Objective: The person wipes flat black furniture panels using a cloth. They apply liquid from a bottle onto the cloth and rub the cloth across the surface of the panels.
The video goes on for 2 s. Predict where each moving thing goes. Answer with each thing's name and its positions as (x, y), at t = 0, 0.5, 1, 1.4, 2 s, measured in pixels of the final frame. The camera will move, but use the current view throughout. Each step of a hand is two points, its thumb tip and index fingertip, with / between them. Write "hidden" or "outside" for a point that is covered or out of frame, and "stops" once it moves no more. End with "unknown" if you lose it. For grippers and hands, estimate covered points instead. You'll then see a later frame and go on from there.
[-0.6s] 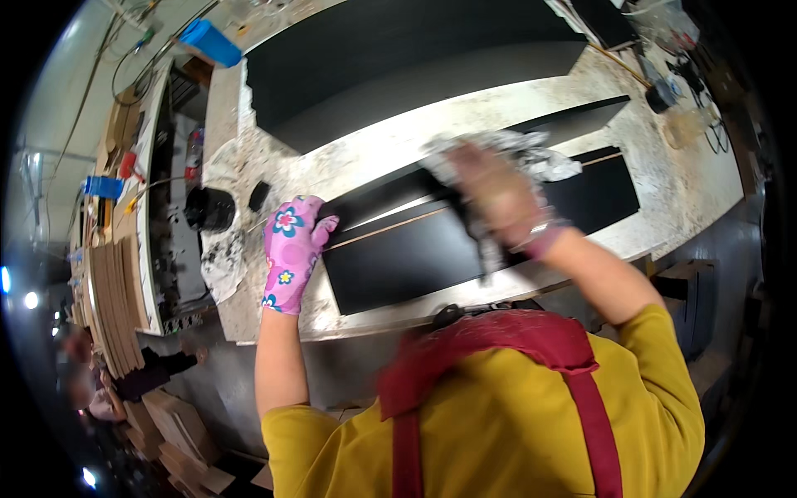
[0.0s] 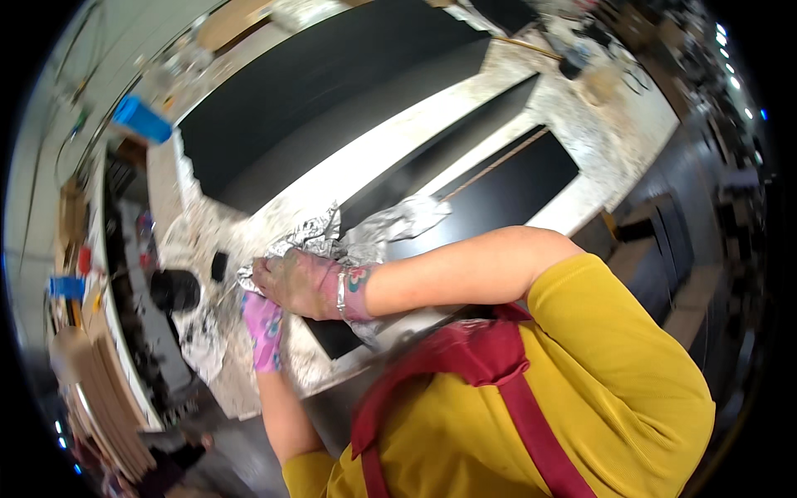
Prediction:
stained white cloth: (346, 239) (541, 118) (440, 131) (547, 121) (450, 165)
long flat black panel: (396, 182) (397, 170) (368, 177) (388, 178) (384, 171)
left hand: (279, 284)/(268, 271) (270, 283)/(261, 277) (244, 258)/(248, 252) (250, 256)/(256, 258) (248, 260)/(240, 249)
right hand: (287, 289)/(270, 267) (566, 90)/(566, 83) (401, 171)/(377, 165) (538, 86)/(532, 70) (474, 186)/(450, 183)

